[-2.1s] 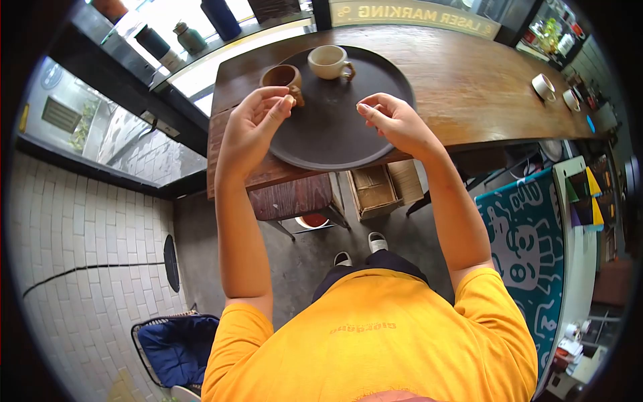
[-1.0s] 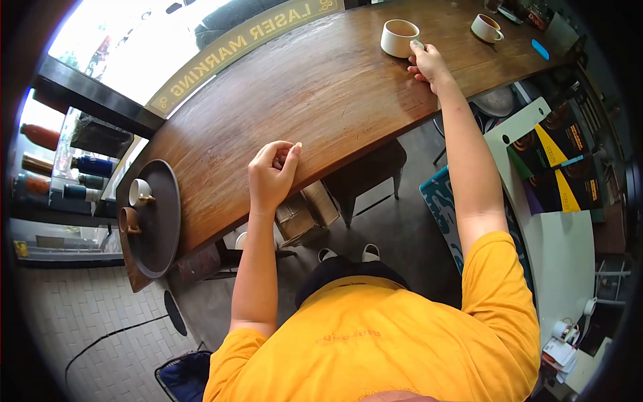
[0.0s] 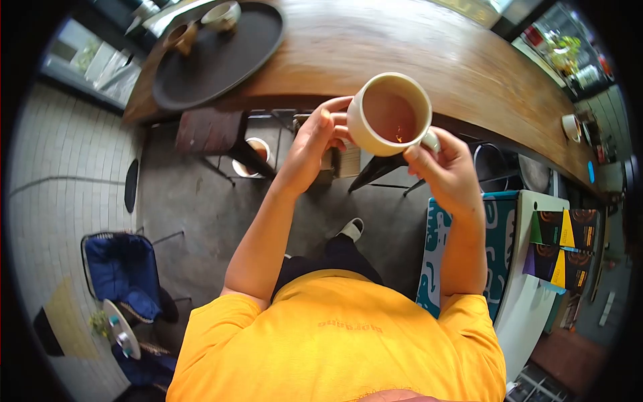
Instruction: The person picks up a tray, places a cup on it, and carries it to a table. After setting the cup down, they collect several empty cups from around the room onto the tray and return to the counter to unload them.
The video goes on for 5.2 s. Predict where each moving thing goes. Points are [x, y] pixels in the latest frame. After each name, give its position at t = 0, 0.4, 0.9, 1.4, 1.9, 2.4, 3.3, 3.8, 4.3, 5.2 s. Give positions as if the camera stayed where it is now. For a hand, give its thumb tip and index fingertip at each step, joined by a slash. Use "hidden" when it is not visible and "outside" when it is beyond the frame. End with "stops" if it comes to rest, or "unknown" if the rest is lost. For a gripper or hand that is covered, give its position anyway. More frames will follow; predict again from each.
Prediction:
large cream mug: [389, 115] [202, 235] [197, 200] [215, 171] [227, 163] [207, 184] [149, 83] [171, 70] stops
left hand: [324, 107]/[353, 99] [177, 238]/[194, 224] [160, 252]/[167, 248] [169, 246]/[173, 246] [174, 260]/[178, 259] [150, 244]/[156, 241] [138, 101]/[142, 77] [165, 77]/[164, 67] [152, 119]/[147, 109] [295, 255]/[296, 250]
right hand: [407, 149]/[405, 144] [219, 246]/[223, 243] [202, 196]/[209, 205] [222, 161]/[223, 173] [235, 156]/[233, 167] [211, 194]/[214, 196] [153, 96]/[175, 91] [174, 80]/[198, 79] [190, 78]/[207, 66] [466, 210]/[466, 214]

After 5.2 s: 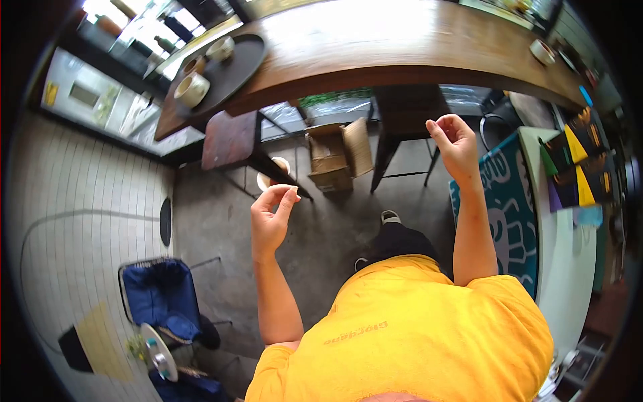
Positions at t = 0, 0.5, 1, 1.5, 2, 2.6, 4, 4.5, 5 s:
white mug with orange interior: [543, 52] [543, 52] [541, 53] [531, 40] [394, 76] [242, 222] [246, 184] [251, 189] [256, 194]
left hand: [293, 188]/[295, 188] [459, 67]/[456, 64] [473, 75]/[463, 47] [475, 73]/[462, 48] [362, 85]/[350, 82] [224, 233]/[224, 225] [195, 251]/[204, 252] [198, 258]/[206, 259] [197, 248]/[206, 250]
right hand: [432, 120]/[436, 127] [539, 78]/[542, 81] [547, 54]/[546, 61] [542, 45]/[537, 50] [424, 68]/[419, 79] [247, 212]/[258, 213] [244, 180]/[247, 185] unknown

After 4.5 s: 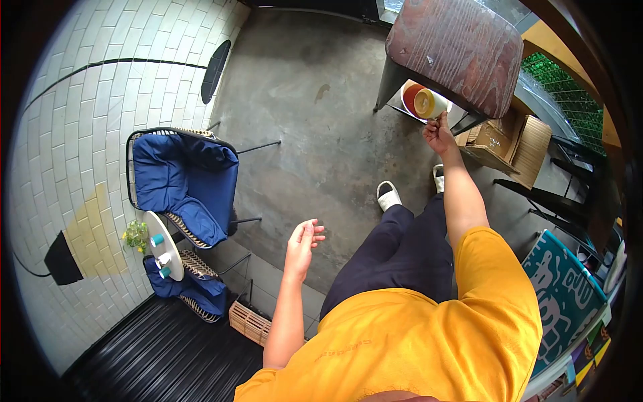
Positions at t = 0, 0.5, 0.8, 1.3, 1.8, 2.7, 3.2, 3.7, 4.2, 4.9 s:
white mug with orange interior: [423, 122] [425, 134] [436, 186] hidden hidden hidden hidden hidden hidden [563, 349]
left hand: [309, 221]/[317, 219] [320, 213]/[329, 211] [360, 184]/[386, 180] [612, 202]/[594, 193] unknown

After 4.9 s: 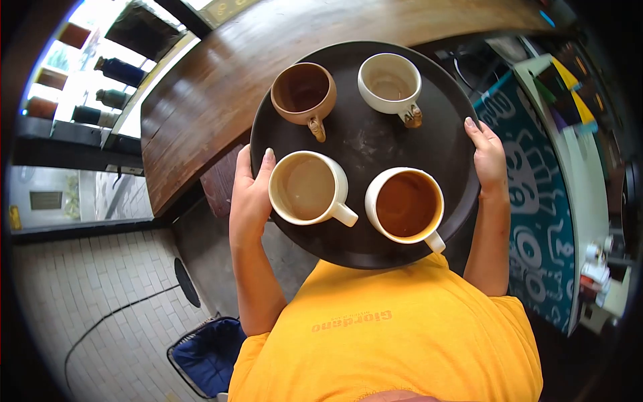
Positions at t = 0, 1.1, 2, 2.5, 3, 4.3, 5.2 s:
round dark serving tray: [365, 155] [482, 338] [505, 387] [533, 382] [552, 379] [600, 319] [611, 297]
brown clay cup: [303, 94] [522, 327] [534, 384] [555, 378] [571, 373] hidden hidden
small white cup with brown handle: [389, 83] [517, 355] outside [541, 397] [560, 387] hidden hidden
large cream mug: [307, 188] [468, 335] [513, 376] [544, 368] [560, 372] [601, 328] hidden
white mug with orange interior: [405, 205] [450, 362] [482, 396] [518, 389] [539, 388] [592, 334] [605, 311]
left hand: [270, 149]/[271, 143] [496, 311]/[500, 293] [531, 373]/[537, 356] [556, 367]/[560, 358] [568, 365]/[572, 353] [601, 315]/[602, 308] [614, 293]/[614, 288]
right hand: [471, 116]/[458, 115] [496, 379]/[495, 371] outside outside [545, 400]/[544, 400] unknown

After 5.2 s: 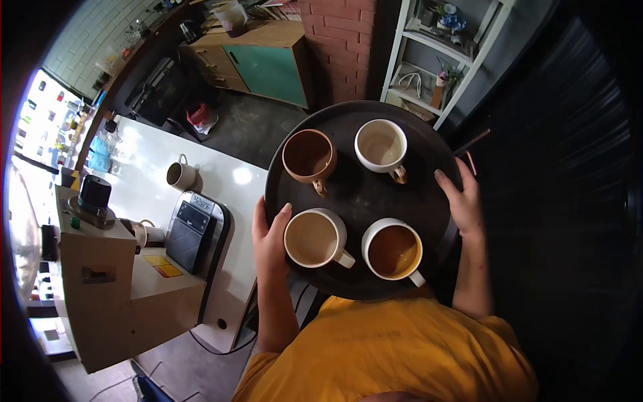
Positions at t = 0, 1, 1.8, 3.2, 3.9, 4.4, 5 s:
round dark serving tray: [363, 199] [356, 76] [226, 64] [152, 133] [140, 160] [137, 166] [136, 167]
brown clay cup: [308, 157] [315, 41] [187, 59] [132, 154] [127, 180] [123, 187] [122, 188]
small white cup with brown handle: [381, 146] [356, 32] [212, 39] [132, 134] [122, 164] [119, 169] [119, 171]
large cream mug: [314, 238] [335, 96] [217, 79] [158, 139] [147, 161] [142, 170] [130, 166]
white mug with orange interior: [392, 249] [394, 89] [252, 52] [159, 112] [142, 139] [139, 147] [127, 144]
left hand: [285, 205]/[279, 193] [302, 77]/[290, 82] [190, 78]/[185, 87] [147, 163]/[148, 172] [141, 181]/[142, 189] [137, 193]/[138, 201] [131, 170]/[138, 171]
right hand: [438, 169]/[440, 155] [399, 40]/[394, 39] [245, 26]/[244, 30] [140, 111]/[141, 113] [125, 144]/[125, 146] [124, 148]/[123, 149] [115, 151]/[114, 153]

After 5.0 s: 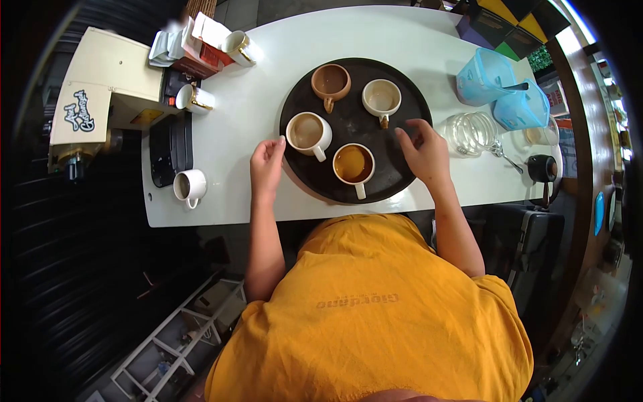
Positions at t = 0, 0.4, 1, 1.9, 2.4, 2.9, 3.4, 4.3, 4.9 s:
brown clay cup: [331, 82] [331, 82] [331, 82] [331, 82] [331, 82] [331, 82] [331, 82] [330, 84] [305, 90]
large cream mug: [308, 134] [308, 134] [293, 134] [204, 136] [200, 136] [198, 131] stops
white mug with orange interior: [354, 164] [354, 164] [355, 163] [260, 102] [234, 90] [230, 87] stops
left hand: [279, 135]/[281, 141] [311, 156]/[320, 154] [283, 153]/[295, 158] [202, 151]/[213, 152] [200, 150]/[211, 150] [198, 145]/[210, 142] [201, 144]/[203, 143] [316, 94]/[323, 103] [291, 104]/[303, 116]
right hand: [404, 127]/[416, 120] [364, 183]/[364, 194] [363, 180]/[361, 196] [270, 108]/[272, 125] [238, 90]/[242, 105] [232, 86]/[236, 99] [225, 89]/[236, 92] [381, 119]/[388, 121] [383, 112]/[374, 125]

